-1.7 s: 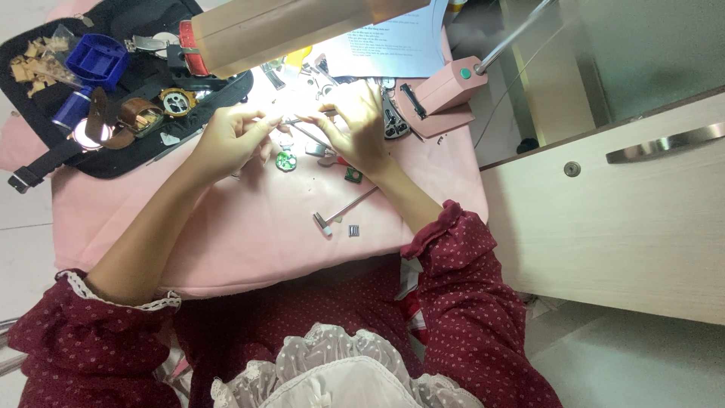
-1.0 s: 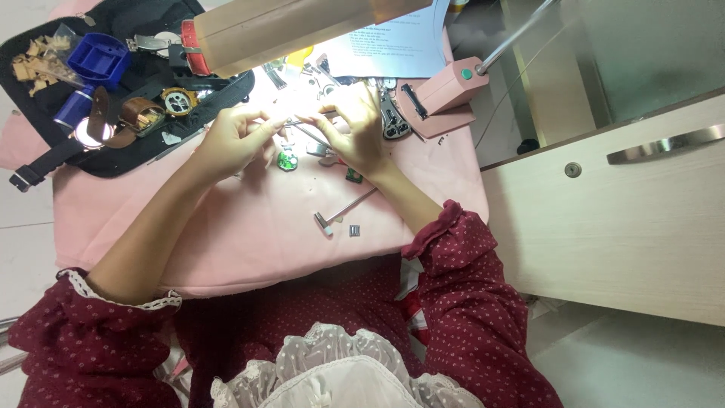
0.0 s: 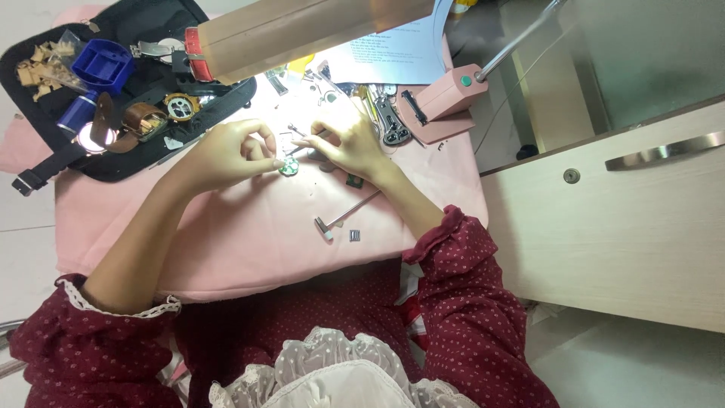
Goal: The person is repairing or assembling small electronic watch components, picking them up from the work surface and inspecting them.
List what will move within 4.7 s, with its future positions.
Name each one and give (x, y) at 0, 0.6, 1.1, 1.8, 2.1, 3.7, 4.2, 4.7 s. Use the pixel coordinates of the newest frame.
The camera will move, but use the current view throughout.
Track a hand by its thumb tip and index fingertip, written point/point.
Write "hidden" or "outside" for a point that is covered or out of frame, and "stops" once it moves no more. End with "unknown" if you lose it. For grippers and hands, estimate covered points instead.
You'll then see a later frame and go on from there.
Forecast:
left hand: (279, 165)/(276, 154) (277, 166)/(277, 154) (278, 166)/(277, 154) (277, 166)/(277, 155) (278, 166)/(277, 155) (281, 164)/(281, 154) (284, 156)/(284, 149) (279, 135)/(271, 128)

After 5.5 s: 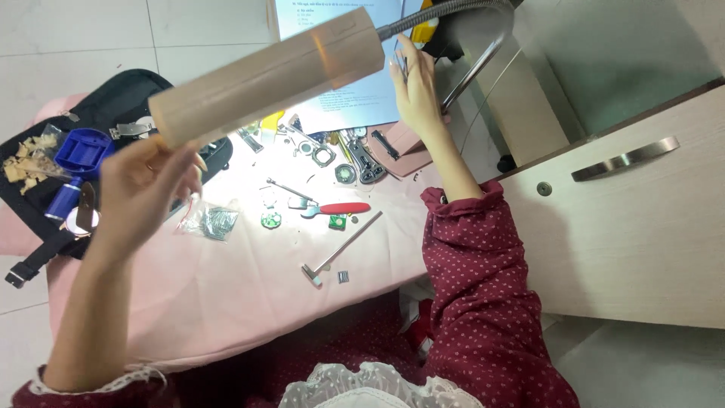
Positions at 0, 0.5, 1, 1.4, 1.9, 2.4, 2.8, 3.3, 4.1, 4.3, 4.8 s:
pink gooseneck desk lamp: (270, 78) (248, 61) (217, 114) (217, 114) (255, 93) (272, 85) (253, 84) (192, 110) stops
metal tweezers: (401, 63) (399, 61) (329, 138) (361, 119) (396, 100) (402, 93) (405, 96) (403, 96) (404, 97) (392, 107) (301, 194)
left hand: (192, 150)/(199, 162) (152, 88)/(151, 142) (247, 200)/(240, 208) (211, 167)/(197, 161) (215, 89)/(223, 63) (211, 100)/(229, 89) (201, 124)/(162, 92) (191, 178)/(185, 159) (203, 174)/(195, 161) (211, 176)/(205, 160) (248, 211)/(249, 196)
right hand: (394, 64)/(398, 37) (393, 67)/(397, 40) (335, 132)/(315, 103) (333, 123)/(318, 104) (407, 110)/(404, 83) (411, 104)/(405, 82) (411, 106)/(406, 83) (407, 104)/(403, 86) (403, 102)/(402, 88) (396, 106)/(389, 88) (291, 189)/(301, 183)

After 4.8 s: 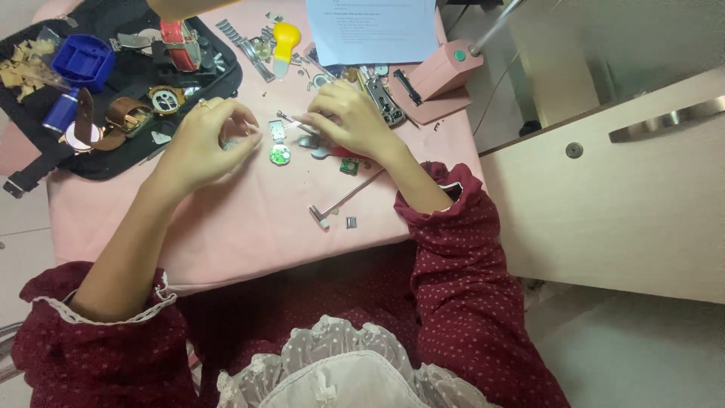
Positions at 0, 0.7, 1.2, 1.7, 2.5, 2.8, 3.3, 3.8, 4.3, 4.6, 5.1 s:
metal tweezers: (312, 128) (317, 115) hidden hidden (361, 136) stops
thin precision screwdriver: (297, 122) (297, 122) (296, 123) (297, 120) (311, 92) (311, 89) (294, 120) (283, 104) (296, 103) (295, 108) (285, 126)
left hand: (254, 141)/(255, 124) (270, 157)/(268, 143) (273, 156)/(270, 142) (271, 156)/(269, 141) (272, 152)/(267, 148) (272, 154)/(269, 144) (272, 156)/(270, 141) (274, 153)/(266, 149) (274, 153)/(266, 148) (272, 155)/(269, 143) (271, 156)/(270, 142)
right hand: (302, 120)/(313, 116) (307, 120)/(312, 106) (295, 120)/(301, 116) (298, 116)/(305, 117) (330, 81)/(323, 63) (331, 76)/(301, 79) (294, 111)/(291, 123) (278, 86)/(281, 104) (292, 104)/(292, 100) (291, 105)/(290, 103) (284, 118)/(278, 109)

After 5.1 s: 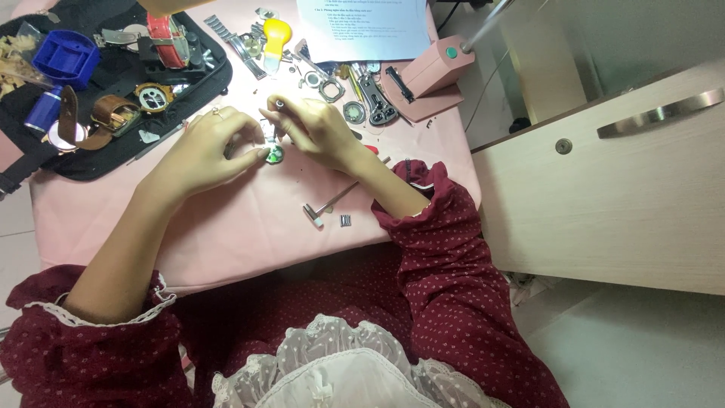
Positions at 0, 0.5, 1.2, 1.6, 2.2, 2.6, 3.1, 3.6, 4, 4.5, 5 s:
right hand: (275, 116)/(269, 107) (273, 119)/(269, 111) (271, 122)/(267, 108) (266, 126)/(267, 113) (265, 123)/(272, 120) (264, 127)/(272, 125) (262, 131)/(269, 130) (262, 133)/(271, 131) (263, 133)/(251, 91) (264, 133)/(247, 97) (267, 127)/(251, 102)

